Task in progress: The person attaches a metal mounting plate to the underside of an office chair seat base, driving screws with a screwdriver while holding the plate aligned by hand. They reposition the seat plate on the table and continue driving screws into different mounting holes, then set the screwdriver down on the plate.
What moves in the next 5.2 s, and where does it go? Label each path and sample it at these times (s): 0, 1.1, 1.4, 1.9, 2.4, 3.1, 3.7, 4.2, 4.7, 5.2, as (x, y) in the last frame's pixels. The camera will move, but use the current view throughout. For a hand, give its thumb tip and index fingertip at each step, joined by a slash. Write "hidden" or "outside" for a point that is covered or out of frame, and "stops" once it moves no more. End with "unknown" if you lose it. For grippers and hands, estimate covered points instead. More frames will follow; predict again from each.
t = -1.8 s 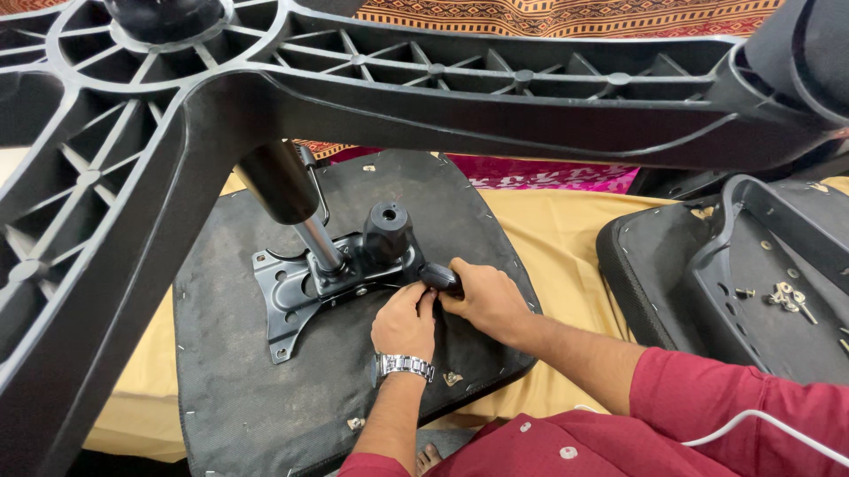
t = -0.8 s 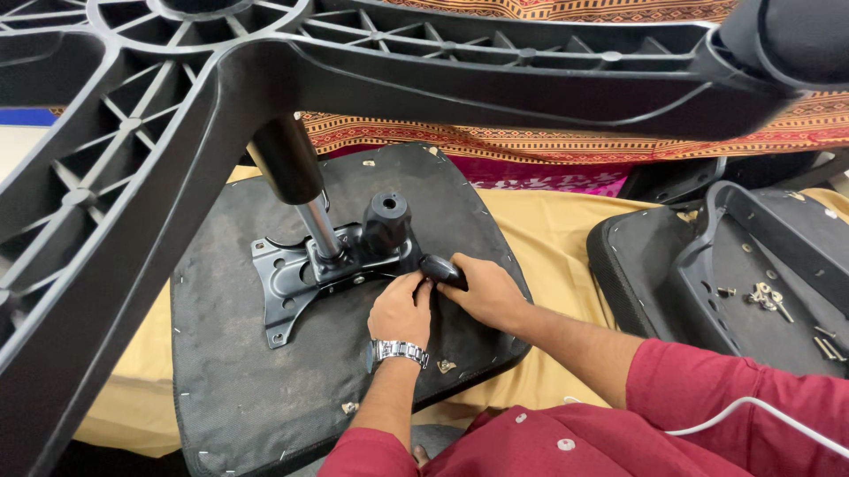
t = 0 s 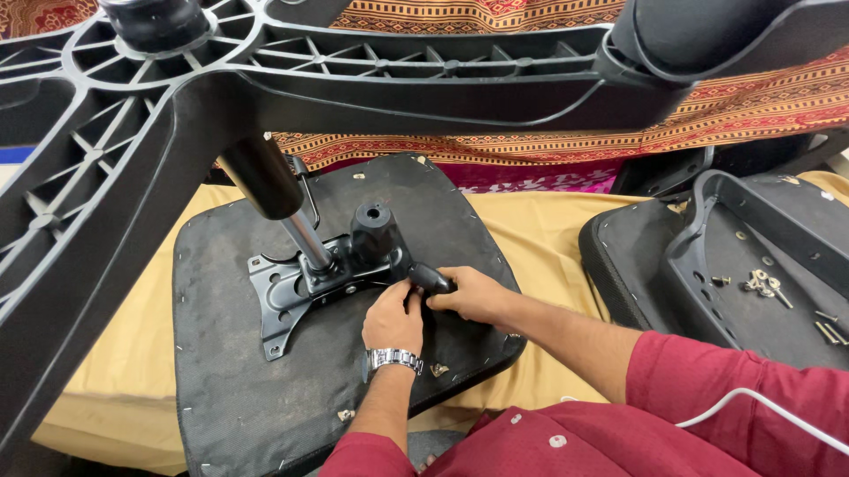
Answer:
black-handled screwdriver: (442, 285) (445, 272) (445, 274) (445, 275) (445, 275) (453, 273) (452, 269) (461, 242) (454, 221) (441, 229)
left hand: (417, 287)/(413, 277) (419, 287)/(417, 274) (405, 277)/(401, 299) (405, 281)/(409, 304) (407, 286)/(412, 305) (407, 283)/(409, 301) (418, 287)/(413, 294) (429, 291)/(415, 278) stops
right hand: (432, 302)/(425, 293) (421, 283)/(425, 283) (423, 285)/(428, 289) (422, 286)/(429, 291) (423, 289)/(427, 291) (433, 281)/(434, 284) (432, 268)/(438, 278) (455, 206)/(450, 225) (461, 193)/(456, 186) (431, 217)/(435, 201)

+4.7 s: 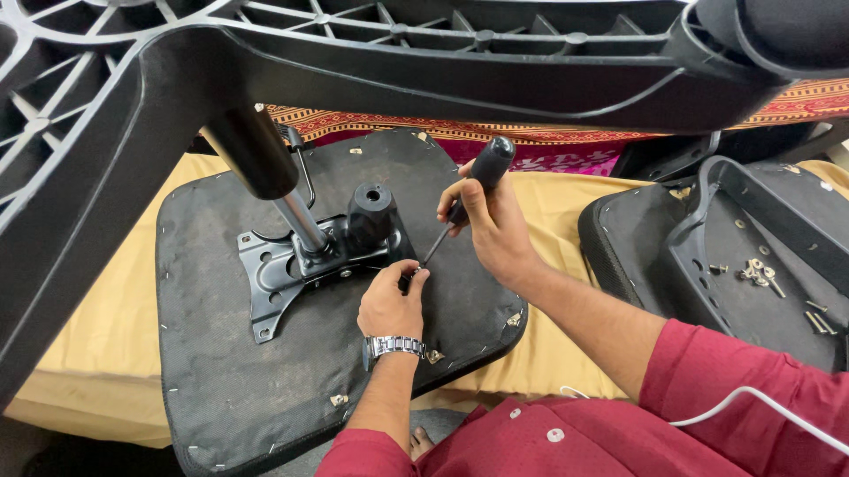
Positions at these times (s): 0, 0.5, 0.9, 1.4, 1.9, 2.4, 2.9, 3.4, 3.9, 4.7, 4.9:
black-handled screwdriver: (459, 212) (444, 219) (433, 222) (438, 217) (423, 224) (424, 223) stops
right hand: (470, 182)/(463, 174) (435, 206)/(440, 189) (417, 234)/(421, 209) (427, 235)/(417, 208) (409, 247)/(408, 218) (410, 244)/(405, 221) (415, 242)/(418, 228) (412, 242)/(403, 229) (408, 243)/(411, 226) (410, 246)/(414, 229) (411, 243)/(403, 233)

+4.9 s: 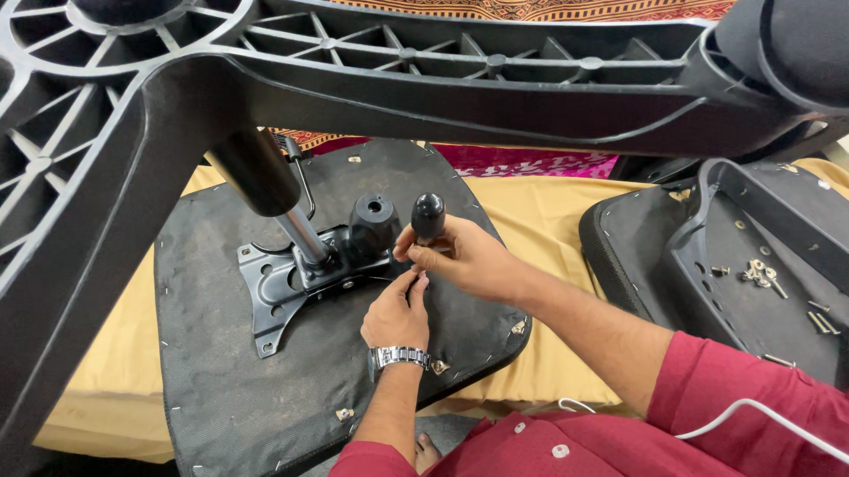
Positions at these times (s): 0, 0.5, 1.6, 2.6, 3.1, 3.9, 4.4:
right hand: (409, 257)/(401, 247) (411, 254)/(408, 250) (411, 262)/(412, 234) (409, 259)/(402, 235) (412, 256)/(415, 244) (414, 266)/(411, 245) (419, 264)/(410, 239)

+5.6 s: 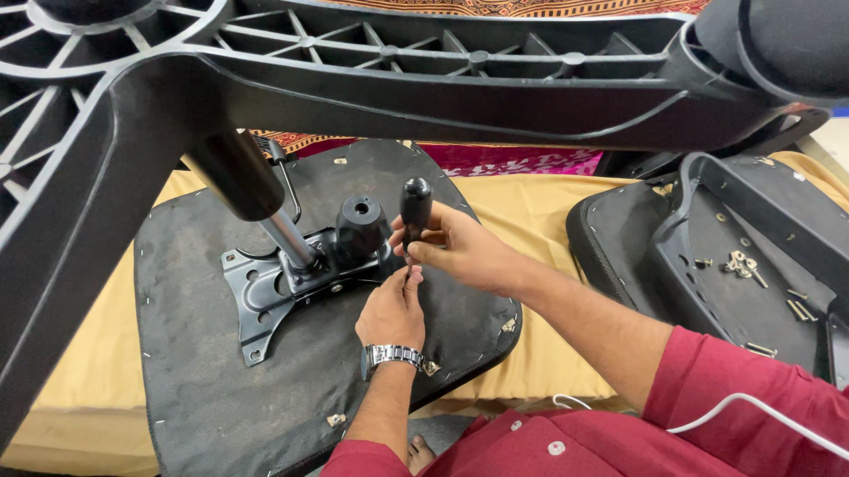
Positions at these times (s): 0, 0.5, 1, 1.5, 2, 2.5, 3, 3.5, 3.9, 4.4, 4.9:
black-handled screwdriver: (413, 225) (429, 230) (424, 230) (423, 226) (430, 224) (431, 230) (425, 225) (431, 225) (433, 225) (417, 230) (425, 227)
right hand: (411, 254)/(399, 231) (405, 256)/(406, 247) (407, 260)/(407, 245) (413, 258)/(404, 233) (411, 251)/(418, 234) (408, 259)/(403, 250) (406, 253)/(405, 228) (405, 251)/(414, 240) (405, 255)/(408, 245) (403, 256)/(400, 243) (403, 253)/(404, 238)

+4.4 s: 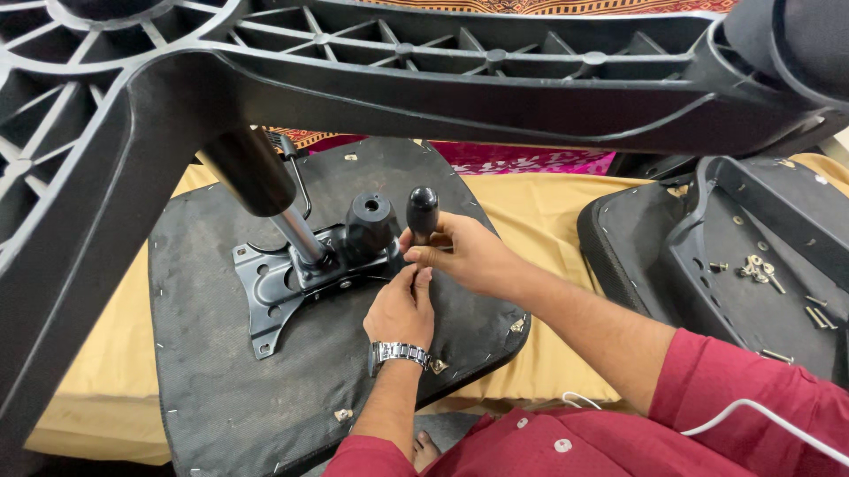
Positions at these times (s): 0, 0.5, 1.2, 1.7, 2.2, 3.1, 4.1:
black-handled screwdriver: (422, 231) (430, 227) (428, 229) (436, 225) (439, 222) (427, 231) (428, 240)

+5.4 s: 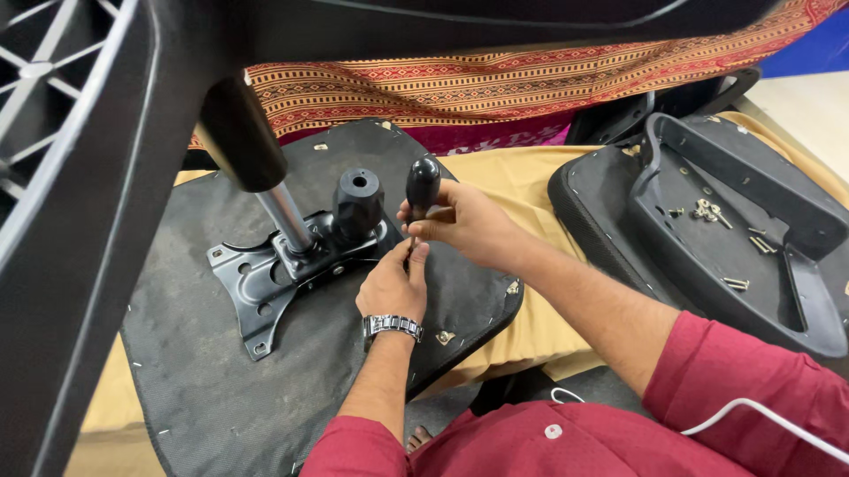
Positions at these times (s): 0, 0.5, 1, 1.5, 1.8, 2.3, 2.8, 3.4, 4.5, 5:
black-handled screwdriver: (418, 205) (433, 198) (431, 200) (430, 203) (434, 201) (429, 205) (436, 202) (439, 200) (434, 197) (430, 196)

